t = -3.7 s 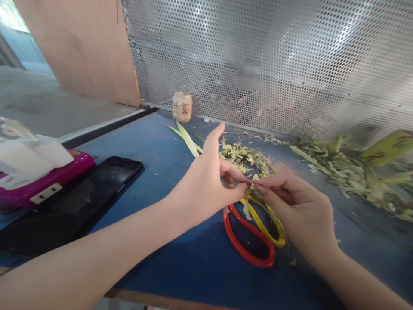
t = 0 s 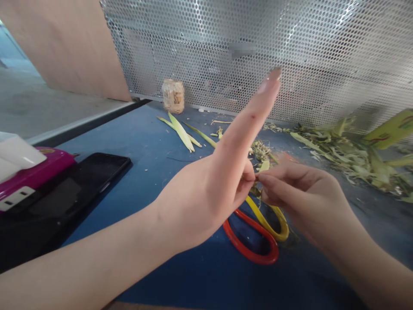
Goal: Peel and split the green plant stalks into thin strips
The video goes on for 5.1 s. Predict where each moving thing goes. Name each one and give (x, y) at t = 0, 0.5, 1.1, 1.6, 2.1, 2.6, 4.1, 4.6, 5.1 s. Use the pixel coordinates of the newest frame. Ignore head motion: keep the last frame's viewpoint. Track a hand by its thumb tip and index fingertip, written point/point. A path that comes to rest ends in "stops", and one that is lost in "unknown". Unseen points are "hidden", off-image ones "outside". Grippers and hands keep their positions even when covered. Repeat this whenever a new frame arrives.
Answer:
pale green plant stalk piece: (257, 183) (257, 184) (254, 181) (256, 182) (258, 183) (256, 181) (260, 172) (255, 183) (261, 187)
left hand: (259, 173)/(259, 102) (253, 180)/(288, 90) (246, 181)/(232, 81) (246, 180)/(270, 88) (251, 176)/(308, 123) (247, 177)/(225, 73) (236, 152)/(231, 146) (248, 185)/(280, 141) (246, 179)/(279, 123)
right hand: (259, 178)/(260, 184) (260, 177)/(258, 185) (261, 176)/(257, 182) (261, 174)/(265, 188) (263, 174)/(276, 196) (262, 172)/(267, 189) (265, 168)/(260, 171) (257, 172)/(250, 174) (254, 173)/(246, 176)

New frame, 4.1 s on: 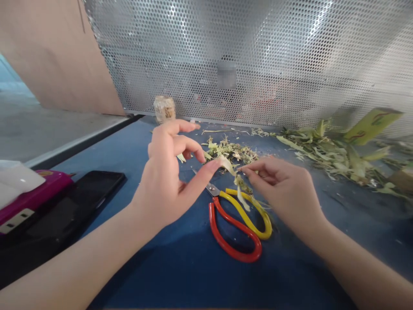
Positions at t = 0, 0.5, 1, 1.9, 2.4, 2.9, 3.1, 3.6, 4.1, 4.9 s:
pale green plant stalk piece: (237, 178) (235, 188) (241, 191) (234, 182) (229, 184) (235, 188) (236, 190) (235, 196) stops
left hand: (214, 164)/(209, 158) (229, 190)/(243, 153) (228, 185)/(240, 140) (225, 178)/(224, 166) (221, 176)/(224, 171) (226, 179)/(226, 174) (226, 181)/(231, 181) (226, 190)/(234, 185) (227, 181)/(226, 152) (229, 184)/(217, 142)
right hand: (244, 174)/(242, 177) (238, 178)/(233, 180) (236, 179)/(230, 182) (243, 174)/(242, 180) (243, 190)/(240, 192) (240, 184)/(237, 181) (239, 185)/(235, 183) (234, 190)/(228, 189) (234, 184)/(231, 185) (234, 185)/(233, 183)

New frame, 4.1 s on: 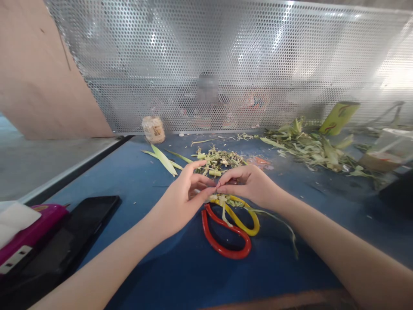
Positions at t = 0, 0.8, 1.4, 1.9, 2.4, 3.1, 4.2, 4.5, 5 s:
left hand: (211, 189)/(209, 163) (213, 192)/(200, 155) (217, 198)/(217, 154) (213, 200)/(219, 192) (209, 196)/(202, 149) (216, 191)/(193, 153) (216, 195)/(201, 153) (218, 195)/(205, 154) (214, 185)/(196, 154)
right hand: (218, 190)/(216, 192) (217, 191)/(217, 190) (219, 190)/(217, 189) (219, 192)/(217, 191) (221, 187)/(220, 190) (220, 189)/(221, 188) (222, 194)/(222, 176) (228, 190)/(221, 179) (229, 183)/(221, 180)

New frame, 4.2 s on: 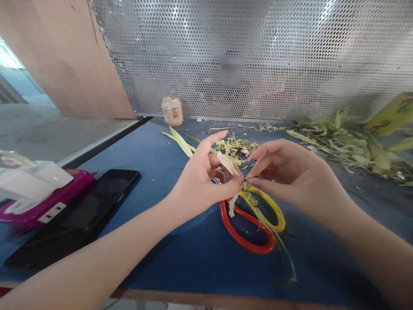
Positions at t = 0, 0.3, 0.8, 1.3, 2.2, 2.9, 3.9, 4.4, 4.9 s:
pale green plant stalk piece: (243, 184) (245, 183) (250, 182) (246, 183) (251, 171) (254, 176) (243, 172) (238, 165) (234, 162)
left hand: (244, 181)/(229, 133) (247, 181)/(234, 134) (243, 169)/(220, 135) (245, 175)/(218, 138) (229, 185)/(222, 144) (242, 198)/(242, 149) (228, 160)/(219, 136) (244, 166)/(220, 137) (236, 161)/(213, 128)
right hand: (253, 181)/(255, 160) (258, 177)/(254, 164) (262, 170)/(255, 164) (259, 173)/(251, 160) (258, 159)/(257, 145) (256, 166)/(271, 160) (246, 167)/(252, 151) (244, 159)/(246, 133) (237, 145)/(226, 99)

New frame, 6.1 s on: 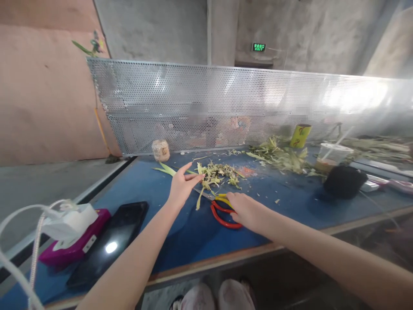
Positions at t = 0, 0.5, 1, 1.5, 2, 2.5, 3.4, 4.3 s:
red and yellow handled scissors: (221, 205) (251, 205) (247, 192) (240, 189) (237, 190) (237, 190) stops
left hand: (204, 175)/(192, 163) (199, 174)/(185, 159) (202, 176)/(183, 157) (207, 178)/(193, 156) (209, 180)/(198, 157) stops
right hand: (237, 212)/(230, 205) (277, 206)/(263, 203) (247, 203)/(250, 184) (241, 199)/(244, 181) (234, 195)/(241, 176) (235, 195)/(243, 177) (233, 198)/(244, 189) (235, 200)/(243, 192)

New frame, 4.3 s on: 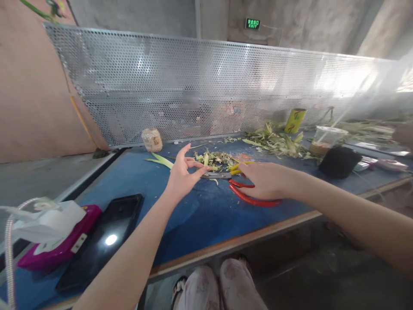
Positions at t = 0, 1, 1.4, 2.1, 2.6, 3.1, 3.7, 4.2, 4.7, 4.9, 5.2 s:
red and yellow handled scissors: (236, 179) (237, 178) (238, 177) (245, 178) (241, 177) (239, 178) (235, 176) (243, 177) (248, 176) stops
left hand: (208, 167)/(190, 144) (208, 167)/(193, 145) (208, 167)/(194, 144) (206, 165)/(191, 144) (208, 166)/(193, 144) (208, 165)/(193, 143) (208, 165)/(192, 142) (205, 164)/(190, 144) (209, 167)/(198, 145) (209, 167)/(201, 146) (206, 165)/(194, 144)
right hand: (235, 186)/(243, 178) (237, 186)/(243, 180) (238, 184)/(246, 184) (243, 187)/(250, 183) (242, 184)/(249, 186) (239, 192)/(240, 175) (233, 187)/(242, 182) (241, 193)/(244, 177) (247, 189)/(250, 177) (248, 187)/(256, 179) (246, 189)/(254, 180)

